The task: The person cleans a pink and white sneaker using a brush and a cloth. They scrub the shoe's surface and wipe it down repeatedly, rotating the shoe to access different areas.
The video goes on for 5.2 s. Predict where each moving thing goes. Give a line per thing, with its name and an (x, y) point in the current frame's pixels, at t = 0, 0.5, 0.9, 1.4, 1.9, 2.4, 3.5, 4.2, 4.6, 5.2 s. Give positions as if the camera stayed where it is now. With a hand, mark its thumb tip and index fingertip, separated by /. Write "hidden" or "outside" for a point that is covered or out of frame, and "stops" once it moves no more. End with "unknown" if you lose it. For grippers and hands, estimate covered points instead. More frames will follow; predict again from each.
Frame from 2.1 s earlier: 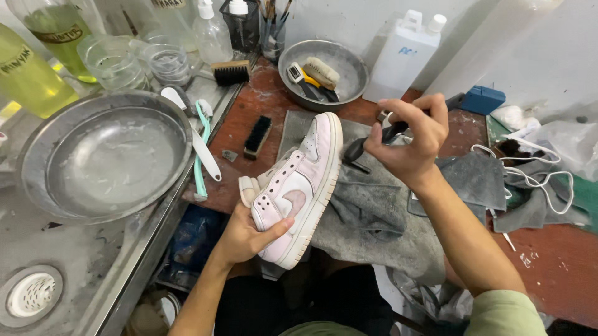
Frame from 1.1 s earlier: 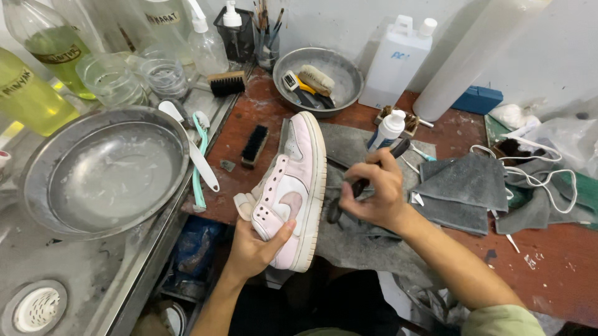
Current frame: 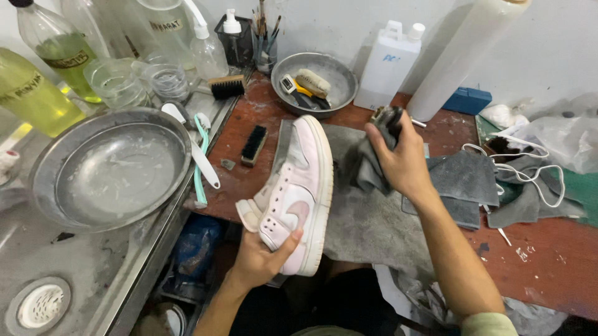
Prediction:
pink and white sneaker: (297, 196) (287, 176) (267, 161) (269, 160) (187, 188) (161, 191) (256, 151) (304, 171) (289, 174) (279, 151)
black long-handled brush: (389, 123) (370, 188) (364, 182) (370, 177) (215, 130) (189, 136) (342, 165) (375, 184) (352, 177) (335, 126)
grey wiping cloth: (372, 168) (364, 188) (364, 188) (364, 188) (364, 188) (364, 188) (364, 188) (344, 190) (322, 185) (363, 210)
left hand: (299, 234)/(295, 209) (298, 202)/(288, 181) (288, 205)/(296, 201) (278, 202)/(272, 196) (223, 219)/(173, 210) (210, 221)/(189, 213) (302, 185)/(283, 171) (327, 225)/(321, 190) (310, 217)/(305, 213) (313, 198)/(289, 212)
right hand: (370, 126)/(381, 126) (355, 193)/(348, 184) (340, 192)/(334, 184) (344, 186)/(337, 178) (213, 137)/(201, 126) (202, 143)/(196, 143) (339, 171)/(322, 168) (345, 169)/(352, 176) (329, 168)/(341, 180) (339, 134)/(330, 113)

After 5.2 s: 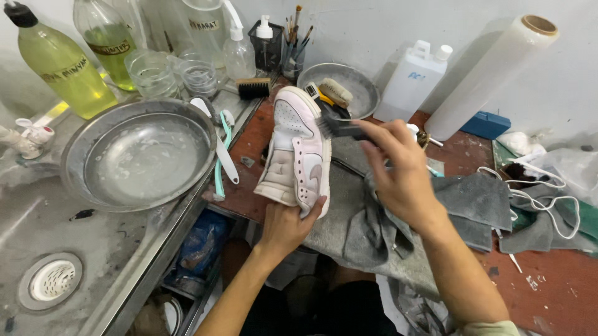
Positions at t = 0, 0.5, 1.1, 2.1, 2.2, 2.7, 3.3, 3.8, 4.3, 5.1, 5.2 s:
pink and white sneaker: (299, 152) (291, 147) (285, 142) (291, 122) (285, 123) (297, 128) (287, 127) (284, 131) (291, 132) stops
black long-handled brush: (360, 132) (178, 155) (283, 61) (390, 151) (393, 158) (386, 161) (389, 163) (385, 163) (419, 209) (411, 195) (419, 165)
grey wiping cloth: (376, 229) (376, 229) (376, 229) (376, 229) (376, 229) (376, 229) (376, 229) (376, 229) (381, 211) (391, 223) (394, 232)
left hand: (328, 201)/(303, 213) (308, 194)/(294, 198) (304, 179)/(294, 162) (333, 173)/(311, 185) (329, 175)/(309, 189) (334, 192)/(327, 197) (326, 184)/(319, 188) (328, 186)/(302, 191) (334, 190)/(309, 196) (321, 178)/(299, 178) (330, 181)/(305, 170)
right hand: (363, 141)/(356, 119) (184, 151)/(181, 150) (302, 69)/(289, 61) (372, 142)/(387, 156) (383, 147)/(396, 165) (372, 148)/(387, 166) (376, 151)/(389, 168) (371, 150)/(383, 168) (402, 197)/(400, 201) (398, 194)/(408, 185) (407, 181)/(427, 166)

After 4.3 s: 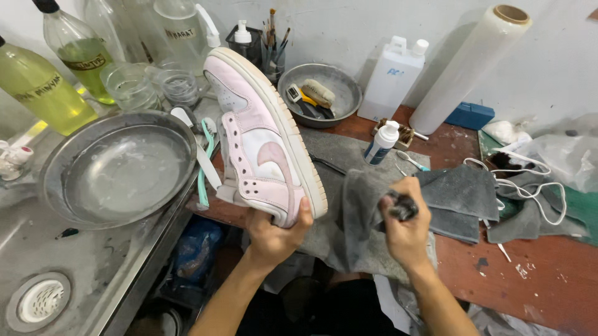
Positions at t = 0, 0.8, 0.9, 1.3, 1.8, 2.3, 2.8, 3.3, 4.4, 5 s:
pink and white sneaker: (265, 140) (269, 140) (266, 142) (268, 160) (253, 155) (255, 167) (279, 161) (316, 186) (304, 168) (296, 164)
black long-handled brush: (401, 207) (394, 193) (400, 162) (371, 166) (389, 174) (406, 198) (368, 178) (383, 186) (398, 118) (373, 123)
grey wiping cloth: (361, 213) (366, 225) (368, 234) (368, 234) (368, 234) (373, 218) (316, 250) (345, 230) stops
left hand: (312, 194)/(288, 203) (296, 184)/(275, 186) (304, 186)/(280, 177) (302, 196)/(268, 158) (312, 207)/(277, 189) (269, 182)/(246, 160) (330, 197)/(297, 169) (317, 167)/(307, 177) (302, 121)/(294, 137) (286, 115)/(280, 129)
right hand: (383, 197)/(383, 200) (382, 193)/(390, 183) (390, 180)/(408, 163) (369, 165)/(355, 151) (372, 160)/(379, 154) (399, 207)/(404, 205) (346, 160)/(355, 171) (338, 208)/(348, 145) (365, 113)/(369, 116) (348, 116)/(355, 120)

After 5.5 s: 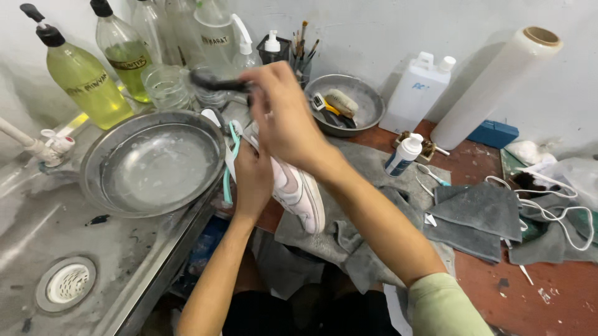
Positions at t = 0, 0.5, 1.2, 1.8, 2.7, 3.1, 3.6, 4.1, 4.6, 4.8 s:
pink and white sneaker: (294, 185) (282, 168) (309, 166) (311, 166) (314, 168) (318, 169) stops
black long-handled brush: (241, 86) (164, 158) (374, 122) (380, 124) (392, 102) (396, 105) stops
left hand: (262, 133)/(266, 154) (273, 137)/(253, 130) (309, 135)/(290, 134) (318, 138)/(298, 136) (324, 139)/(301, 137) (326, 144)/(304, 142) (326, 145)/(304, 145) (334, 146)/(311, 143) (331, 149)/(310, 145) (331, 152)/(309, 148)
right hand: (256, 97)/(240, 82) (166, 160)/(163, 163) (345, 111)/(352, 120) (359, 115)/(368, 105) (368, 99)/(373, 94) (369, 103)/(376, 93) (373, 100)/(384, 93) (377, 103)/(387, 101) stops

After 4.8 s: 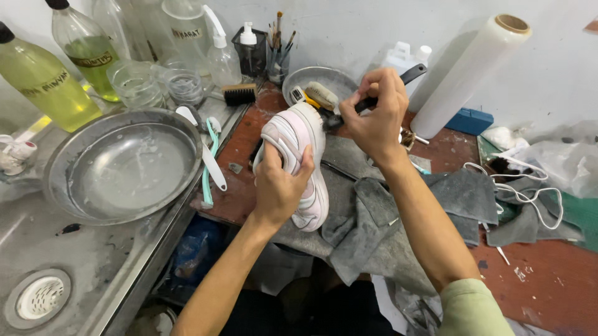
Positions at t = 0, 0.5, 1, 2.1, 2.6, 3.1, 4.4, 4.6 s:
pink and white sneaker: (301, 166) (306, 166) (285, 178) (293, 167) (290, 142) (295, 148) (300, 171) (296, 173)
black long-handled brush: (376, 97) (386, 108) (392, 204) (391, 92) (160, 139) (172, 116) (375, 150) (361, 154)
left hand: (310, 146)/(288, 143) (325, 149)/(300, 143) (276, 152)/(265, 143) (302, 162)/(277, 142) (303, 151)/(266, 133) (299, 176)/(297, 140) (311, 179)/(291, 172) (302, 176)/(284, 170)
right hand: (353, 95)/(363, 93) (366, 100)/(378, 103) (378, 212)/(388, 198) (386, 97)/(382, 78) (158, 136)/(155, 132) (179, 122)/(178, 118) (355, 143)/(368, 146) (338, 151)/(356, 154)

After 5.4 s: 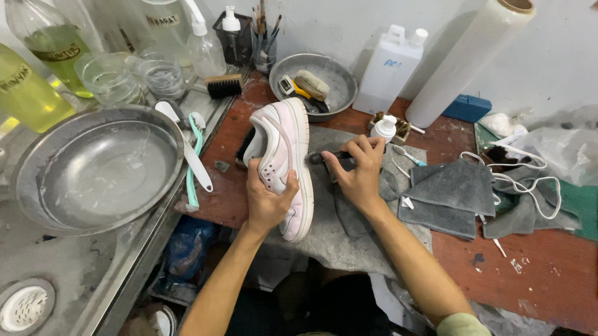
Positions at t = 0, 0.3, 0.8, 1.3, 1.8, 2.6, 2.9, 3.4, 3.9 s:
pink and white sneaker: (284, 169) (292, 169) (292, 169) (295, 170) (296, 172) (296, 171) (292, 173) (278, 162) (272, 171)
black long-handled brush: (344, 155) (351, 155) (356, 141) (362, 133) (373, 118) (392, 179) (397, 180) (326, 167) (306, 166)
grey wiping cloth: (355, 196) (355, 196) (355, 196) (355, 196) (355, 196) (355, 196) (355, 189) (298, 205) (314, 215)
left hand: (293, 173)/(274, 166) (299, 174)/(280, 163) (300, 173)/(282, 159) (300, 174)/(282, 159) (304, 178)/(287, 161) (298, 185)/(280, 162) (304, 186)/(297, 167) (296, 179)/(288, 160) (285, 179)/(274, 158)
right hand: (323, 151)/(341, 157) (330, 151)/(352, 150) (332, 143)/(353, 140) (333, 136)/(355, 134) (339, 120)/(363, 121) (375, 193)/(385, 185) (373, 160)/(376, 161) (307, 162)/(316, 170) (295, 171)/(298, 166)

